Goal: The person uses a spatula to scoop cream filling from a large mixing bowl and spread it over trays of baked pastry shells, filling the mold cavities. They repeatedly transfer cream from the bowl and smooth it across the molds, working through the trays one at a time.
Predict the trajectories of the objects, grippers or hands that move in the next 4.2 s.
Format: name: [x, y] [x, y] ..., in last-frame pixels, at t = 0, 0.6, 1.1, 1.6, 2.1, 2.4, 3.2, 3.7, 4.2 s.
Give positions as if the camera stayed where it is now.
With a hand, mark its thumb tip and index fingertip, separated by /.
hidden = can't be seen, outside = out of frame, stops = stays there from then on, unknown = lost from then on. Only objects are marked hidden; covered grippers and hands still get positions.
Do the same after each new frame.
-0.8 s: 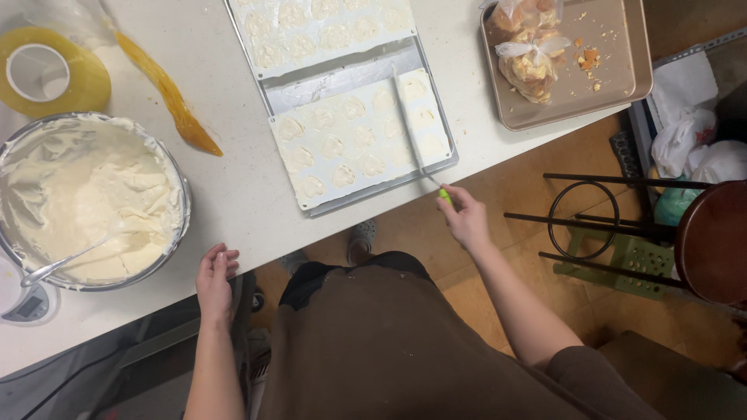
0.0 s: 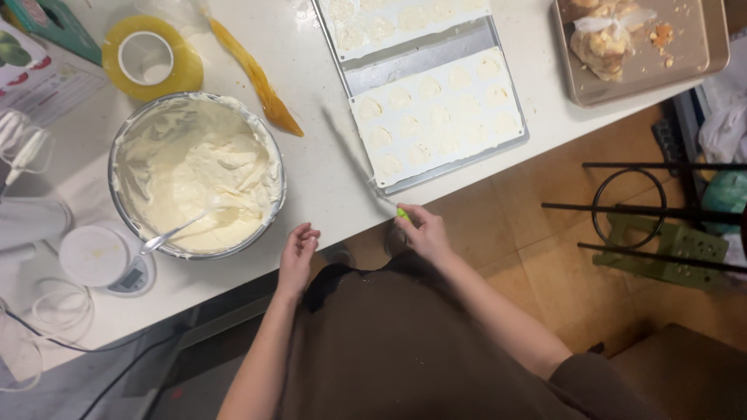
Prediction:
offset spatula with green handle: [373, 187] [469, 173] [506, 122] [497, 123] [537, 143] [571, 167] [486, 156] [500, 154] [505, 144]
left hand: [312, 238]/[310, 224] [301, 235]/[301, 225] [285, 240]/[285, 233] [282, 238]/[281, 233] [284, 232]/[284, 227] stops
right hand: [397, 220]/[397, 206] [488, 212]/[479, 206] [524, 152]/[531, 135] [534, 152]/[534, 135] [578, 172]/[580, 156] [618, 203]/[620, 185] [507, 196]/[511, 183] [516, 193]/[518, 179] [527, 184]/[533, 168]

